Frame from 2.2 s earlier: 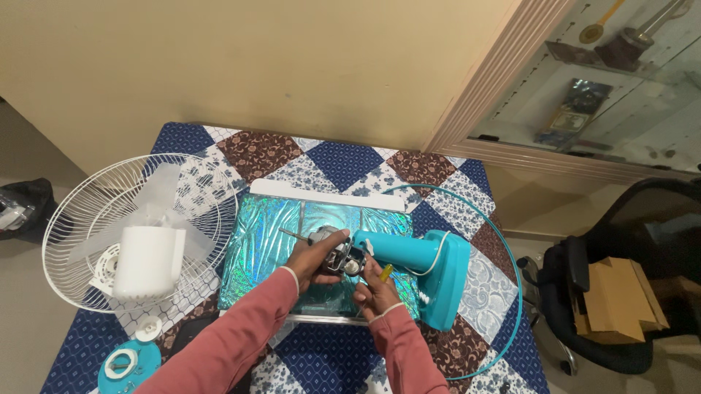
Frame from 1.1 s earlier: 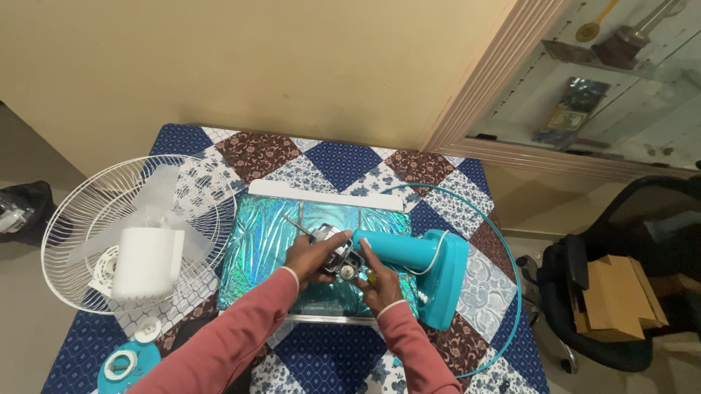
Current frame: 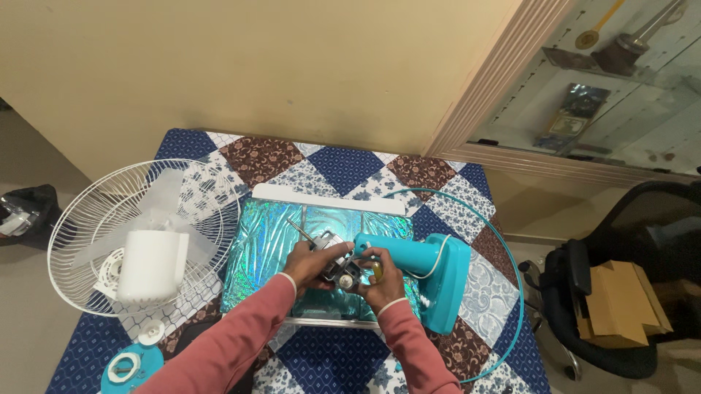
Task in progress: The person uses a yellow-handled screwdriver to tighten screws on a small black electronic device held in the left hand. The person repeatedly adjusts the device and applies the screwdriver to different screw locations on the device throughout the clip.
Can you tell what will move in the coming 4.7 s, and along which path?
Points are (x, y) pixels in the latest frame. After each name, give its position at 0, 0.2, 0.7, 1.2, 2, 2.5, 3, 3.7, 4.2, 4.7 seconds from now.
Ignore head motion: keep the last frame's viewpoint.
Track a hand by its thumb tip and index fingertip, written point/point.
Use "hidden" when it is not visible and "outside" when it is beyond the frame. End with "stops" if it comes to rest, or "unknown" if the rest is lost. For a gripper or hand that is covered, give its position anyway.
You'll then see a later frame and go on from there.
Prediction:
metal fan motor with black gearbox: (336, 260) (337, 262) (337, 261) (338, 258) (333, 269) (333, 266) (335, 266) (331, 264) (320, 260) (318, 261)
yellow-handled screwdriver: (377, 271) (379, 271) (372, 276) (378, 297) (372, 302) (368, 305) (386, 310) (407, 296) (393, 294) (370, 289)
white plastic gear with shaft: (346, 281) (347, 282) (347, 281) (350, 283) (348, 294) (349, 292) (363, 290) (369, 287) (361, 295) (341, 297)
left hand: (350, 246)/(330, 254) (349, 247)/(326, 255) (351, 247)/(331, 256) (355, 248)/(337, 257) (353, 276)/(331, 250) (352, 271)/(331, 248) (347, 263)/(332, 249) (337, 252)/(330, 256) (319, 241)/(322, 252) (315, 241)/(319, 252)
right hand: (347, 287)/(364, 256) (349, 289)/(364, 253) (352, 287)/(361, 255) (355, 286)/(363, 275) (348, 294)/(350, 309) (349, 296)/(358, 308) (371, 297)/(374, 303) (386, 289)/(382, 290) (370, 290)/(369, 288) (347, 290)/(348, 290)

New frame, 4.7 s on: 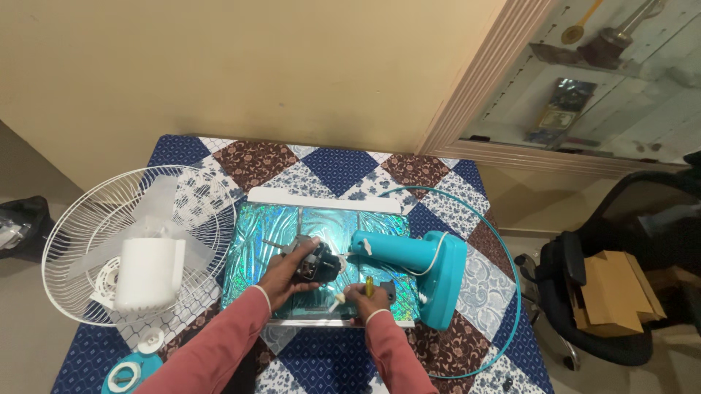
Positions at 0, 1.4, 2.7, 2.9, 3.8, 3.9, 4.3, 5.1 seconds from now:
metal fan motor with black gearbox: (317, 263) (307, 266) (307, 268) (309, 270) (329, 270) (331, 270) (334, 271) (337, 272)
yellow-handled screwdriver: (369, 288) (348, 275) (352, 282) (357, 286) (366, 281) (373, 281) (385, 287) (383, 287)
left hand: (313, 243)/(317, 254) (302, 240)/(310, 248) (305, 245)/(312, 249) (308, 247)/(314, 253) (340, 256)/(328, 262) (342, 255)/(328, 262) (348, 256)/(327, 259) (358, 262)/(317, 252)
right hand: (347, 290)/(347, 291) (329, 280)/(330, 255) (339, 286)/(341, 252) (338, 290)/(340, 261) (348, 295)/(349, 266) (353, 296)/(360, 270) (361, 289)/(370, 264) (357, 282)/(363, 277)

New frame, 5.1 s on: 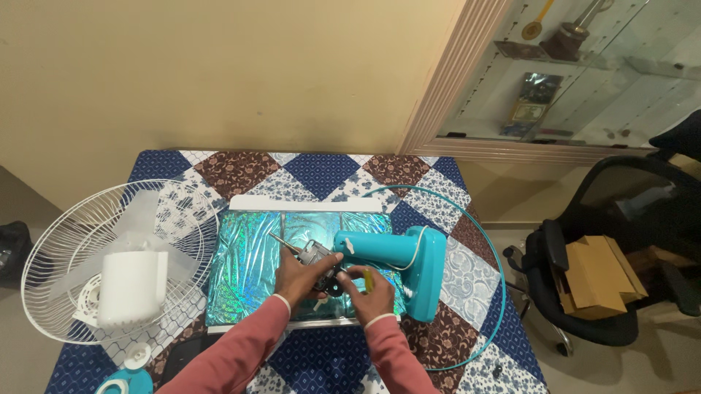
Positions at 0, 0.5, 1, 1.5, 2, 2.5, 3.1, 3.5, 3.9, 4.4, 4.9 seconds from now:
yellow-handled screwdriver: (369, 281) (344, 303) (335, 297) (375, 295) (393, 284) (372, 291) (363, 291) (354, 289) (350, 285) (348, 290) (339, 295)
white plastic gear with shaft: (322, 301) (324, 297) (324, 299) (341, 294) (354, 275) (346, 279) (345, 280) (341, 281) hidden hidden hidden
left hand: (341, 257)/(302, 252) (327, 246)/(301, 251) (321, 243)/(306, 253) (322, 243)/(310, 253) (332, 248)/(301, 254) (335, 248)/(327, 265) (338, 249)/(322, 265) (337, 249)/(325, 264) (338, 249)/(325, 264) (334, 247)/(325, 261) (332, 249)/(321, 261)
right hand: (343, 279)/(349, 273) (335, 307)/(340, 292) (343, 306)/(339, 295) (350, 299)/(350, 291) (361, 275)/(363, 269) (352, 283)/(355, 272) (361, 289)/(351, 274) (353, 285)/(341, 278) (358, 290)/(342, 278) (343, 285)/(342, 273) (347, 292)/(336, 272)

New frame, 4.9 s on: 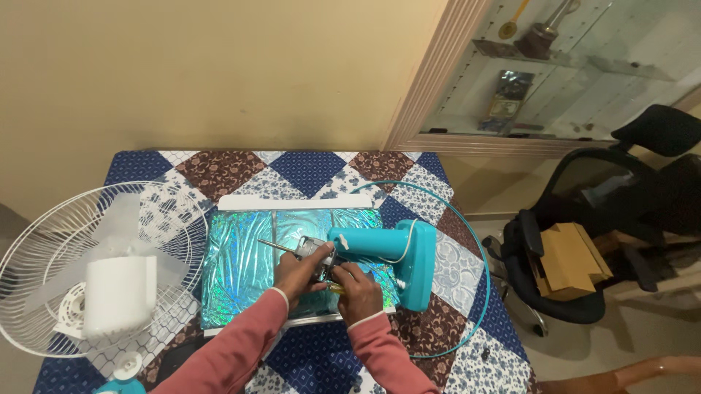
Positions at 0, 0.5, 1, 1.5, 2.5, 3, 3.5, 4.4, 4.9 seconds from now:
metal fan motor with black gearbox: (317, 258) (305, 265) (302, 268) (302, 267) (301, 264) (303, 260) (305, 262) stops
yellow-handled screwdriver: (337, 289) (358, 289) (351, 293) (357, 294) (394, 285) (384, 320) (396, 323) (377, 284) (384, 277)
left hand: (329, 245)/(318, 257) (317, 253)/(312, 261) (313, 257)/(309, 264) (312, 254)/(308, 266) (308, 248)/(304, 265) (310, 244)/(305, 262) (312, 246)/(303, 262) (318, 252)/(308, 263) (316, 252)/(305, 263)
right hand: (345, 286)/(334, 267) (333, 282)/(349, 271) (323, 287)/(339, 282) (326, 288)/(339, 283) (365, 281)/(371, 286) (384, 329)/(391, 296) (378, 321)/(383, 327) (355, 278)/(359, 278) (366, 277)/(369, 274)

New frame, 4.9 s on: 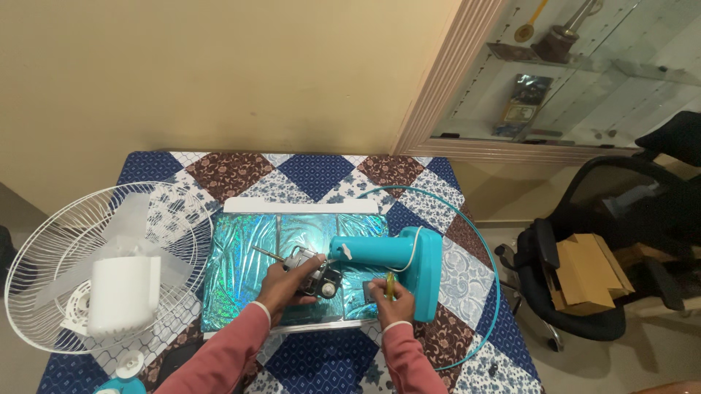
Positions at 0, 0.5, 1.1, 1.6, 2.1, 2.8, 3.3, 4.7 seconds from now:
yellow-handled screwdriver: (390, 286) (393, 291) (381, 290) (383, 290) (364, 295) (384, 281) (351, 286) (359, 292)
black gearbox cover plate: (370, 291) (370, 291) (371, 290) (362, 290) (366, 286) (352, 271) (332, 278) (332, 275)
right hand: (371, 285)/(375, 282) (379, 296)/(387, 286) (366, 304)/(379, 280) (378, 297)/(378, 281) (376, 302)/(364, 279) (351, 282)/(358, 271) (325, 284)/(344, 269) (326, 284)/(345, 276)

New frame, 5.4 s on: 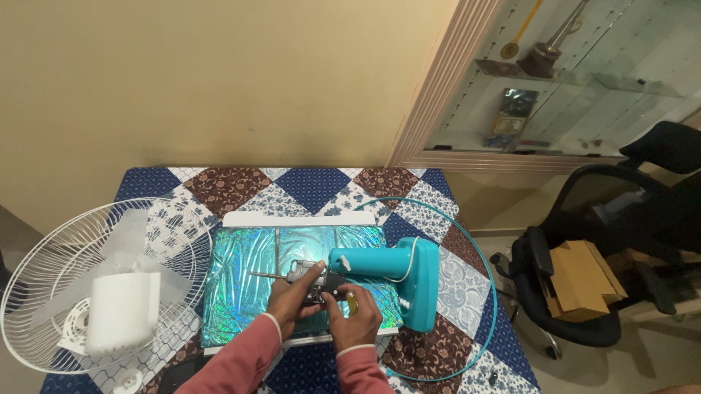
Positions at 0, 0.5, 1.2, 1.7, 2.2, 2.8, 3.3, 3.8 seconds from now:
yellow-handled screwdriver: (353, 303) (352, 302) (365, 296) (370, 290) (362, 300) (354, 302) stops
left hand: (320, 267)/(318, 278) (319, 265)/(319, 277) (326, 288)/(322, 285) stops
right hand: (326, 296)/(341, 290) (325, 299)/(340, 289) (339, 294)/(344, 281) (348, 297)/(350, 285) (367, 307)/(369, 295) (356, 317)/(358, 310) (359, 315)/(360, 312) (358, 285)/(361, 283)

